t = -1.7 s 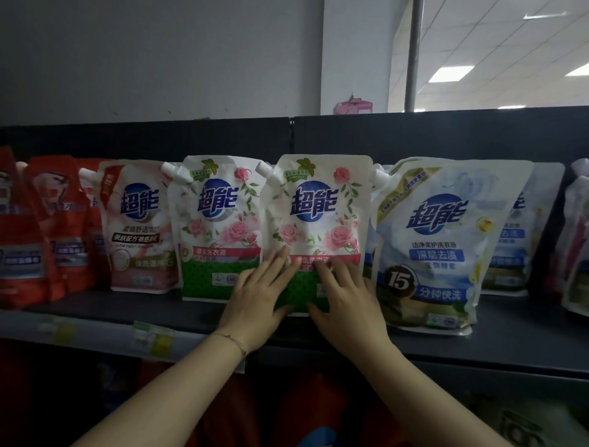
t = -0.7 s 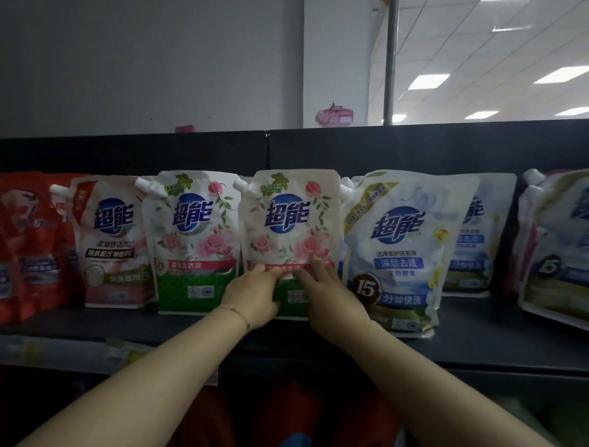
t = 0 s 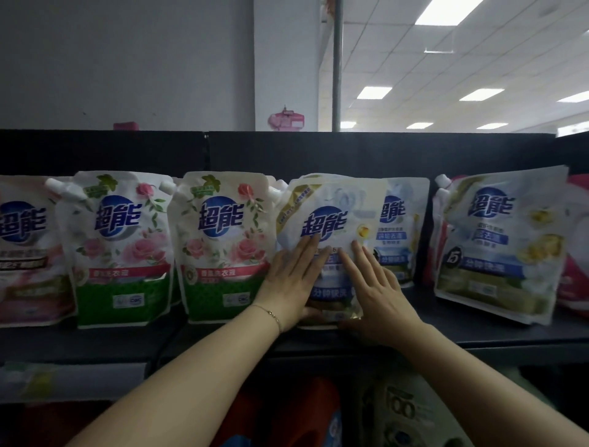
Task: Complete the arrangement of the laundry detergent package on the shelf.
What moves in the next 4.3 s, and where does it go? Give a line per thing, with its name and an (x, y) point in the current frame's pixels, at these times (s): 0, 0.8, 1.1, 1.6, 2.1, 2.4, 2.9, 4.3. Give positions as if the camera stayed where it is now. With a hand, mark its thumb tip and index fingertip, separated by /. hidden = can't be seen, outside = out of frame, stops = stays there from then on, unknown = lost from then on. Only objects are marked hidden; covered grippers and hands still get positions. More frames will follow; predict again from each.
white and blue detergent pouch: (502, 243) (502, 243) (502, 243) (507, 248) (498, 247) (502, 246) (498, 245) (411, 236)
left hand: (322, 302)/(326, 241) (345, 308)/(336, 278) (391, 308)/(390, 292) (457, 257)/(448, 267) (460, 227)/(433, 248) (459, 248)/(442, 254) (465, 245)/(462, 252) (403, 283)/(411, 229)
right hand: (333, 318)/(346, 246) (358, 305)/(350, 269) (406, 297)/(409, 293) (491, 290)/(511, 242) (504, 286)/(515, 236) (512, 291)/(513, 244) (509, 300)/(506, 256) (415, 290)/(422, 220)

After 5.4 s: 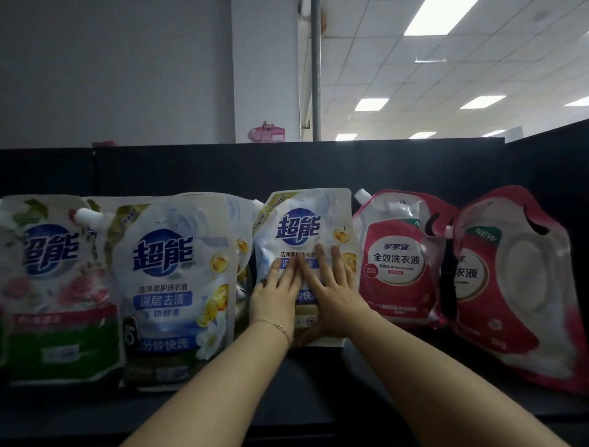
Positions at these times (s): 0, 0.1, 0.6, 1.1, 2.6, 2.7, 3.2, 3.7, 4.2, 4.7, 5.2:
pink and white detergent pouch: (515, 284) (515, 284) (515, 284) (515, 284) (560, 289) (556, 290) (454, 285) (434, 284) (415, 265) (407, 266) (410, 273)
left hand: (295, 323)/(301, 257) (292, 316)/(303, 257) (347, 320)/(353, 294) (445, 319)/(439, 290) (550, 299)/(533, 295) (556, 303)/(533, 292) (497, 310)/(463, 301) (458, 362)/(442, 286) (447, 306)/(440, 253) (424, 315)/(411, 256) (428, 329)/(429, 274)
right hand: (293, 341)/(303, 253) (294, 340)/(300, 253) (364, 327)/(359, 302) (490, 330)/(490, 297) outside outside (495, 331)/(494, 279) (460, 374)/(454, 267) (418, 342)/(436, 246) (402, 338)/(435, 246) (414, 348)/(428, 258)

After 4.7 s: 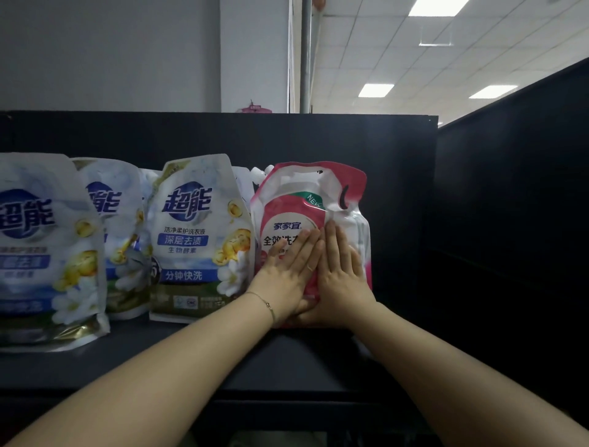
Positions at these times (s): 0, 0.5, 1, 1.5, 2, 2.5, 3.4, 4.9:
white and blue detergent pouch: (35, 253) (35, 253) (35, 253) (35, 253) (35, 253) (35, 253) (47, 243) (51, 248)
white and blue detergent pouch: (197, 240) (197, 240) (199, 238) (200, 240) (202, 239) (193, 241) (179, 241) (179, 241)
pink and white detergent pouch: (311, 245) (311, 251) (329, 250) stops
left hand: (315, 294)/(312, 234) (305, 307)/(314, 251) (194, 304)/(177, 257) (195, 311)/(146, 258) (188, 298)/(168, 258) (146, 311)/(157, 281) (24, 338)/(23, 242) outside
right hand: (281, 315)/(325, 223) (285, 325)/(317, 234) (190, 307)/(208, 253) (198, 315)/(210, 275) (196, 298)/(212, 260) (192, 290)/(212, 279) (29, 333)/(50, 246) outside

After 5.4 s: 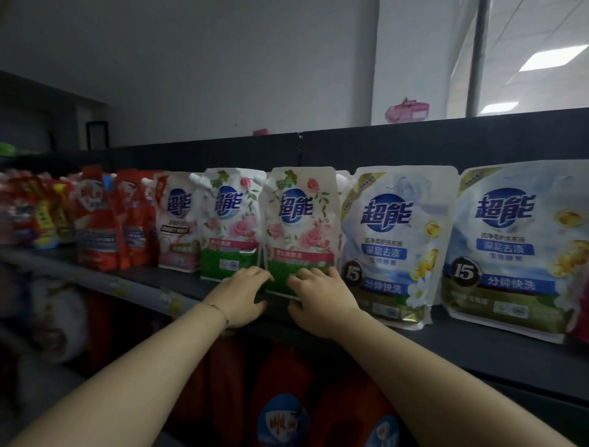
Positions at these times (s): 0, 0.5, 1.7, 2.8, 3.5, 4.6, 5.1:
left hand: (270, 299)/(275, 276) (134, 317)/(142, 290) outside outside outside (24, 236)/(24, 202) (27, 212)/(26, 226)
right hand: (287, 297)/(288, 283) (191, 304)/(196, 288) outside outside (4, 230)/outside (17, 236)/(27, 213) (14, 223)/(54, 200)

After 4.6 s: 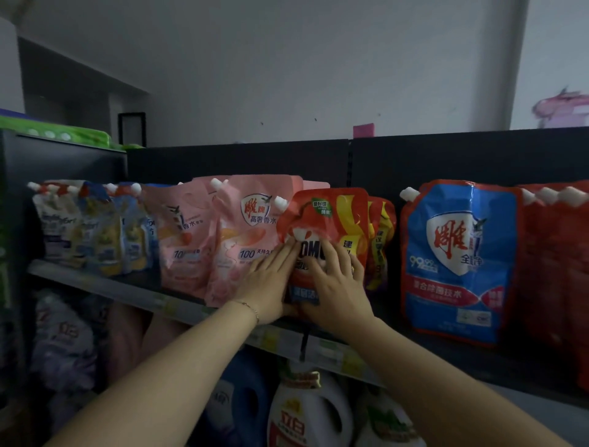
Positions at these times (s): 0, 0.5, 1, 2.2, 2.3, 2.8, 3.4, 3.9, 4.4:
red OMO detergent pouch: (324, 256) (326, 260) (325, 259) (327, 261) (326, 261) (326, 261) (326, 260) (330, 260) (337, 260)
red OMO detergent pouch: (375, 245) (375, 245) (375, 245) (362, 254) (361, 254) (364, 253) (366, 256) (370, 256) (380, 257)
left hand: (302, 306)/(298, 238) (309, 258)/(295, 283) (318, 255)/(295, 273) (335, 250)/(299, 281) (333, 252)/(300, 280) (327, 256)/(297, 274) (327, 257)/(295, 274) (332, 254)/(291, 276) (339, 252)/(292, 277)
right hand: (300, 307)/(307, 259) (314, 285)/(378, 238) (314, 289)/(342, 263) (356, 273)/(360, 270) (356, 270)/(358, 267) (373, 261)/(370, 263) (354, 284)/(355, 279) (378, 282)/(370, 276) (373, 286)/(373, 287)

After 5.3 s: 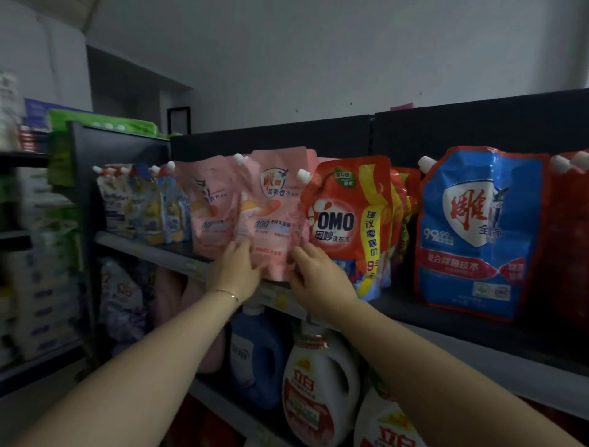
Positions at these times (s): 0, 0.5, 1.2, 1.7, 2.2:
left hand: (267, 258)/(253, 250) (246, 260)/(242, 207) (221, 245)/(212, 214) (223, 239)/(188, 209) (225, 238)/(197, 215)
right hand: (291, 267)/(291, 261) (246, 256)/(247, 223) (223, 252)/(231, 229) (205, 216)/(199, 182) (208, 209)/(221, 182)

